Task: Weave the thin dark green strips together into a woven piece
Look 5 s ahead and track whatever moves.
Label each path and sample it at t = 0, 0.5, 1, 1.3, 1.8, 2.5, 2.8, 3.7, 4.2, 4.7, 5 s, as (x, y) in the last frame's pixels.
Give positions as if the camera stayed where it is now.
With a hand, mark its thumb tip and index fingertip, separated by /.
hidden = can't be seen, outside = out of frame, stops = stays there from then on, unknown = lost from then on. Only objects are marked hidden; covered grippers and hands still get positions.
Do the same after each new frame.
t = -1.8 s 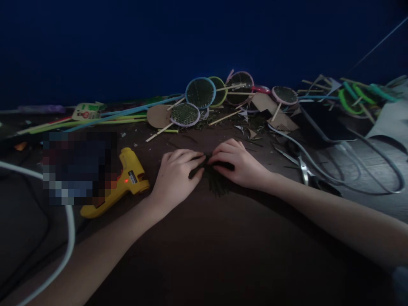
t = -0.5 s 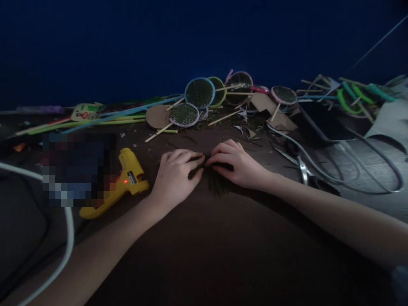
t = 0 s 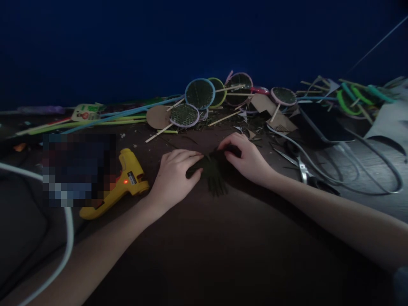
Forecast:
left hand: (199, 167)/(204, 158) (184, 153)/(186, 155) (191, 163)/(203, 164) (191, 164)/(204, 161) (190, 162)/(204, 158) (192, 173)/(203, 165) (188, 167)/(192, 154) (179, 161)/(181, 156) (197, 170)/(197, 163) (197, 171)/(199, 165) (197, 170)/(201, 164)
right hand: (230, 154)/(221, 152) (230, 148)/(224, 147) (215, 163)/(210, 166) (214, 166)/(208, 170) (214, 167)/(208, 170) (214, 167)/(208, 170) (214, 167)/(208, 170) (214, 167)/(208, 170) (215, 167)/(214, 160) (214, 167)/(216, 162) (214, 167)/(212, 162)

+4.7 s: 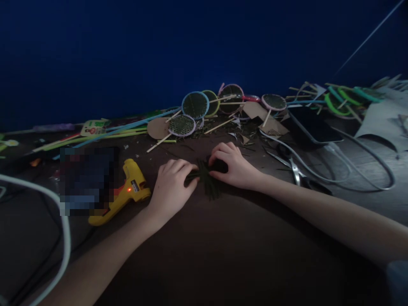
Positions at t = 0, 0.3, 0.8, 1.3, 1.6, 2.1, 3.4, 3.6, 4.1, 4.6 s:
thin dark green strip: hidden hidden hidden hidden hidden hidden (231, 135) (205, 163) (200, 166) (200, 159)
left hand: (195, 177)/(196, 171) (195, 176)/(198, 170) (197, 176)/(202, 167) (197, 176)/(203, 168) (196, 176)/(202, 167) (202, 184)/(210, 178) (181, 160)/(189, 159) (189, 164)/(192, 163) (190, 167)/(190, 174) (191, 168)/(190, 163)
right hand: (211, 173)/(212, 168) (210, 172)/(209, 168) (210, 172)/(205, 169) (210, 172)/(205, 169) (212, 171)/(206, 167) (233, 156)/(221, 150) (231, 133)/(233, 134) (213, 165)/(213, 165) (207, 168)/(206, 169) (211, 159)/(209, 163)

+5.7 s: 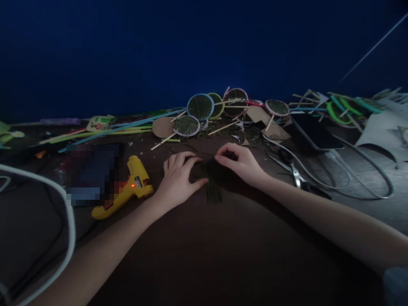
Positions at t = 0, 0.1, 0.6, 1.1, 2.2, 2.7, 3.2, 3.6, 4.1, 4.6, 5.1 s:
left hand: (205, 178)/(200, 161) (204, 178)/(200, 162) (204, 178)/(197, 163) (203, 178)/(199, 165) (203, 180)/(204, 164) (203, 180)/(204, 165) (200, 178)/(204, 170) (200, 178)/(203, 172) (203, 173)/(202, 174) (199, 172)/(202, 176) (199, 171)/(201, 177)
right hand: (216, 157)/(219, 160) (217, 157)/(218, 160) (214, 160)/(216, 161) (219, 156)/(221, 159) (215, 170)/(217, 171) (216, 171)/(218, 172) (215, 172)/(218, 173) (214, 170)/(217, 171) (209, 165)/(210, 169) (209, 165)/(207, 161) (211, 168)/(207, 163)

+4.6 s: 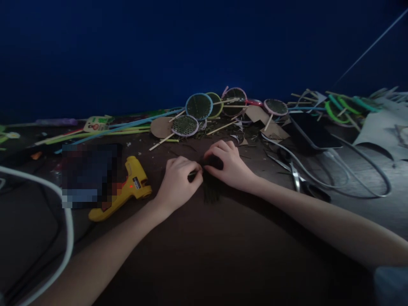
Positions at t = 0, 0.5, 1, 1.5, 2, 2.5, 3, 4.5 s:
right hand: (208, 166)/(206, 161) (210, 168)/(206, 163) (208, 162)/(211, 165) (208, 164)/(211, 167) (207, 168)/(207, 164) (208, 168)/(206, 163) (211, 167)/(205, 164) (213, 171)/(207, 173)

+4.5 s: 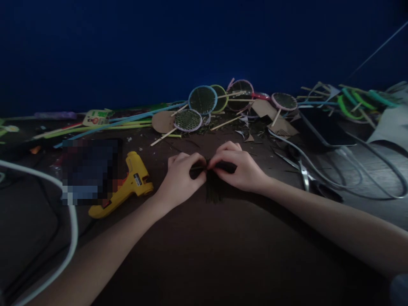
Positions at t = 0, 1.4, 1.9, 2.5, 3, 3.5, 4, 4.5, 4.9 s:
left hand: (202, 172)/(205, 169) (205, 176)/(207, 158) (205, 176)/(210, 160) (207, 176)/(208, 171) (205, 169)/(207, 171) (204, 166)/(207, 171) (203, 166)/(206, 170) (207, 174)/(211, 169) (208, 175)/(212, 168)
right hand: (218, 168)/(211, 170) (216, 164)/(222, 167) (217, 168)/(223, 169) (216, 161)/(223, 165) (215, 157)/(214, 160) (220, 162)/(214, 161) (217, 166)/(217, 166) (217, 167)/(216, 170) (220, 158)/(228, 163)

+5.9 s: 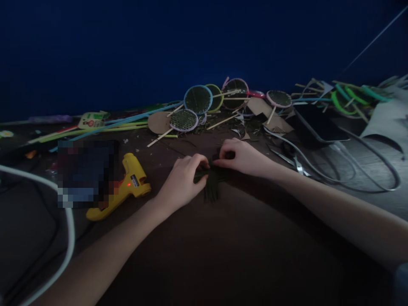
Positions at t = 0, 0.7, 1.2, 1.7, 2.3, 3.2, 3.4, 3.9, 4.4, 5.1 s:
right hand: (214, 163)/(223, 163) (207, 164)/(209, 167) (213, 170)/(213, 160) (213, 168)/(212, 162) (213, 170)/(215, 173) (217, 163)/(212, 160) (218, 163)/(212, 159) (215, 167)/(214, 163) (213, 181)/(213, 168) (214, 177)/(213, 167)

